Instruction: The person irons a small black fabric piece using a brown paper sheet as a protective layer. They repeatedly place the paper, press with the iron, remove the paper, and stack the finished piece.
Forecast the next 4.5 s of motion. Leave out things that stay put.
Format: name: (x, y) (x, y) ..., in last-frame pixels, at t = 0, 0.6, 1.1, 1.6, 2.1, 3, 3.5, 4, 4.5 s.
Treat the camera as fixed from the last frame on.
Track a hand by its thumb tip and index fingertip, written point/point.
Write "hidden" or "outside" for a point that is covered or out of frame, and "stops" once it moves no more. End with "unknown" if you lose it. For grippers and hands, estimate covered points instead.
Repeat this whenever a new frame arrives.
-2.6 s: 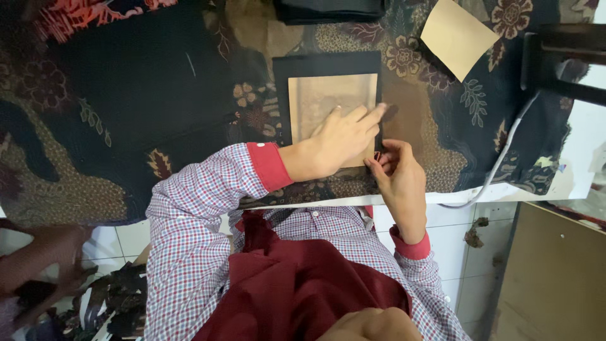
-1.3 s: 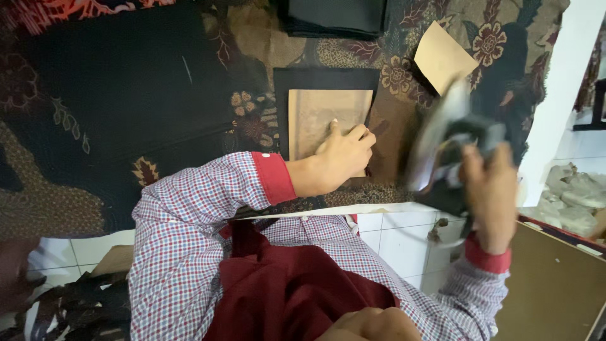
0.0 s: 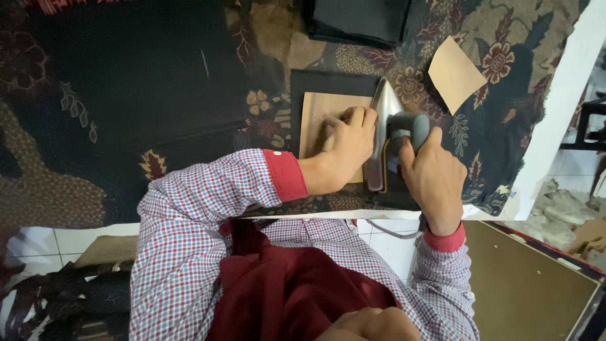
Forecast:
clothes iron: (396, 142) (401, 170) (530, 150) (556, 92) stops
small brown paper sheet: (455, 75) (455, 75) (455, 75) (455, 75) (420, 152) (381, 82) (452, 72) (416, 97) (416, 97)
left hand: (356, 139)/(355, 122) (356, 136)/(384, 112) (335, 162)/(373, 119) (335, 164)/(374, 123) (349, 146)/(372, 123) (331, 160)/(377, 100) (314, 155)/(340, 95) (264, 133)/(273, 113) (293, 170)/(292, 136)
right hand: (404, 140)/(428, 146) (398, 171)/(422, 171) (520, 168)/(534, 163) (460, 126)/(484, 106) (429, 174)/(421, 151) (387, 104)/(370, 81) (402, 125)/(405, 93) (319, 164)/(318, 126) (318, 164)/(319, 125)

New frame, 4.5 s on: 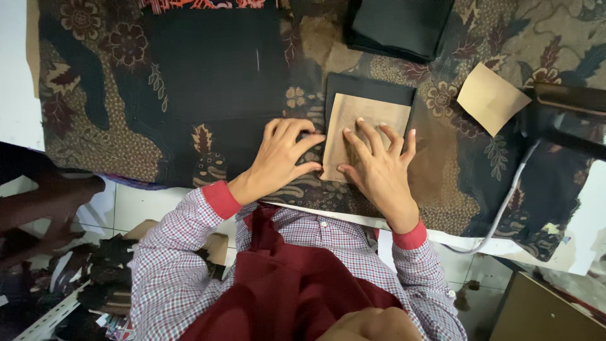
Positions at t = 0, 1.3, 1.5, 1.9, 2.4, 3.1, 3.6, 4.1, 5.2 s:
clothes iron: (571, 116) (551, 121) (469, 161) (358, 215) (335, 201) (335, 178) (343, 151) (359, 133) (570, 135)
small brown paper sheet: (492, 99) (492, 99) (492, 99) (492, 99) (492, 99) (492, 99) (492, 99) (492, 99) (443, 114)
black fabric piece with red patterned trim: (371, 89) (375, 91) (372, 90) (369, 92) (358, 96) (346, 110) stops
left hand: (317, 170)/(321, 138) (323, 152)/(330, 132) (317, 152)/(325, 137) (322, 150)/(332, 132) (338, 131)/(339, 126) (367, 96)/(371, 91) (377, 55)/(374, 47) (322, 167)/(327, 160) (358, 173)/(359, 165)
right hand: (341, 168)/(347, 131) (574, 131)/(576, 127) (490, 169)/(499, 162) (369, 227)/(391, 218) (340, 204)/(366, 199) (339, 174)/(364, 173) (341, 136)/(368, 136) (357, 115)/(386, 115) (424, 127)/(456, 118)

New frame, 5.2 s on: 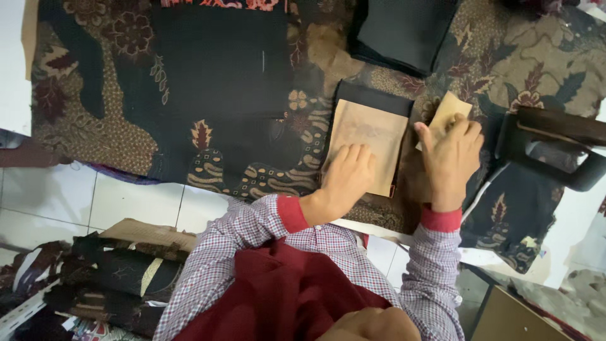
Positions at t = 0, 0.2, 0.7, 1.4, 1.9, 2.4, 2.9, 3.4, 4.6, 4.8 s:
clothes iron: (554, 144) (554, 144) (554, 144) (554, 144) (554, 144) (554, 144) (554, 144) (554, 144) (554, 144) (577, 134)
small brown paper sheet: (447, 116) (456, 110) (330, 128) (342, 101) (497, 84) (490, 88) stops
black fabric piece with red patterned trim: (375, 98) (375, 98) (375, 98) (375, 98) (375, 98) (393, 89) (390, 89) (387, 94) (378, 109) (377, 108)
left hand: (363, 170)/(364, 162) (370, 174)/(369, 167) (373, 185)/(372, 180) (378, 177)/(379, 165) (387, 151)/(389, 147) (390, 150)/(401, 141) (383, 157)/(403, 141) (385, 156)/(402, 140) stops
right hand: (426, 130)/(456, 123) (448, 126)/(462, 119) (339, 147)/(312, 134) (356, 118)/(334, 104) (474, 119)/(485, 103) (413, 120)/(419, 116) (415, 107)/(422, 98) (420, 127)/(424, 117) (535, 164)/(581, 173) (572, 145)/outside

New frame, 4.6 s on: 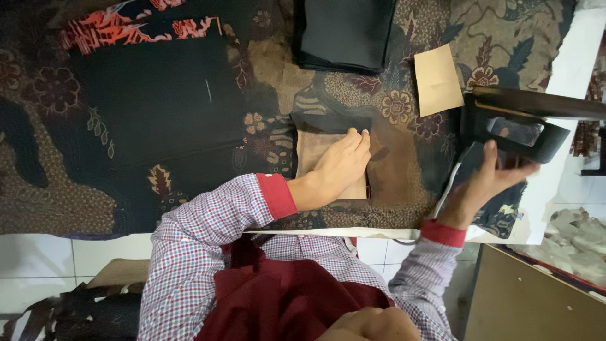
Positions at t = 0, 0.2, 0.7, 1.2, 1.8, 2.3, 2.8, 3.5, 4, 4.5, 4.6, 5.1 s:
clothes iron: (519, 120) (525, 113) (401, 148) (390, 152) (387, 164) (387, 164) (387, 164) (387, 164) (381, 153) (339, 117) (325, 114) (324, 105)
black fabric piece with red patterned trim: (330, 123) (330, 122) (329, 120) (322, 122) (310, 121) (305, 112) (303, 117) (309, 123) (330, 122) (321, 123) stops
left hand: (352, 162)/(361, 142) (353, 163)/(361, 144) (357, 164)/(362, 146) (327, 169)/(328, 159) (289, 145)/(283, 121) (289, 146)/(287, 127) (295, 156)/(289, 131) (296, 154)/(288, 129) (296, 155)/(290, 126) (297, 156)/(289, 134) (297, 155)/(289, 134) (296, 149)/(290, 142)
right hand: (493, 145)/(537, 147) (522, 125)/(558, 118) (389, 138)/(421, 133) (386, 139)/(422, 117) (314, 154)/(301, 133) (308, 117)/(309, 111) (294, 120)/(296, 115) (301, 139)/(291, 125) (388, 135)/(423, 131) (333, 112)/(366, 97) (320, 115)/(352, 100) (318, 121)/(350, 102)

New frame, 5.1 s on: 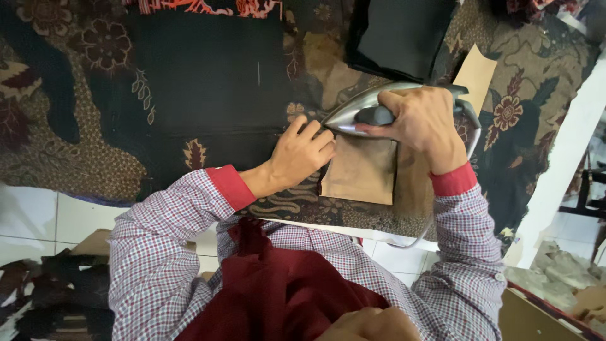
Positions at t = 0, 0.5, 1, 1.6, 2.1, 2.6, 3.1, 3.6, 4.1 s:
clothes iron: (381, 114) (394, 136) (539, 159) (545, 163) stops
small brown paper sheet: (474, 78) (474, 78) (474, 78) (485, 83) (415, 115) (383, 151) (360, 132) (443, 132) (475, 163)
left hand: (332, 151)/(328, 143) (329, 149)/(336, 127) (326, 151)/(333, 132) (329, 150)/(336, 140) (328, 159)/(330, 144) (327, 160)/(333, 141) (328, 160)/(325, 139) (327, 159)/(340, 130) (325, 153)/(334, 133)
right hand: (360, 128)/(396, 116) (368, 149)/(402, 139) (561, 162)/(566, 156) (455, 95)/(491, 84) (417, 141)/(410, 122) (379, 170)/(364, 141) (358, 149)/(341, 121) (436, 159)/(441, 133) (374, 216)/(365, 200)

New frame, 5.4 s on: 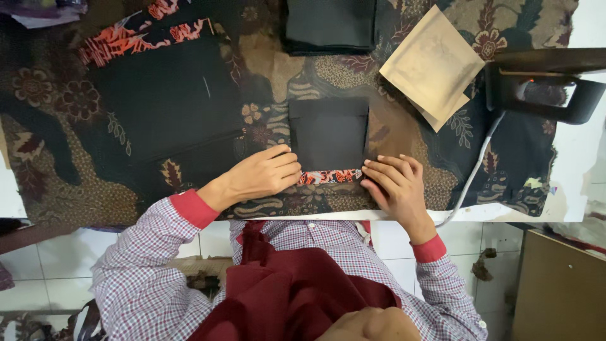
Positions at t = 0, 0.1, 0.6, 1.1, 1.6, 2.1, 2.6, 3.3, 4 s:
black fabric piece with red patterned trim: (328, 140) (327, 141) (344, 101) outside outside outside outside outside outside
left hand: (289, 180)/(295, 172) (295, 176)/(297, 171) (302, 80)/(300, 73) outside outside (306, 33)/outside outside outside outside
right hand: (363, 181)/(365, 168) (357, 189)/(364, 168) (402, 102)/(403, 98) outside outside (387, 26)/(390, 4) (381, 18)/outside outside outside

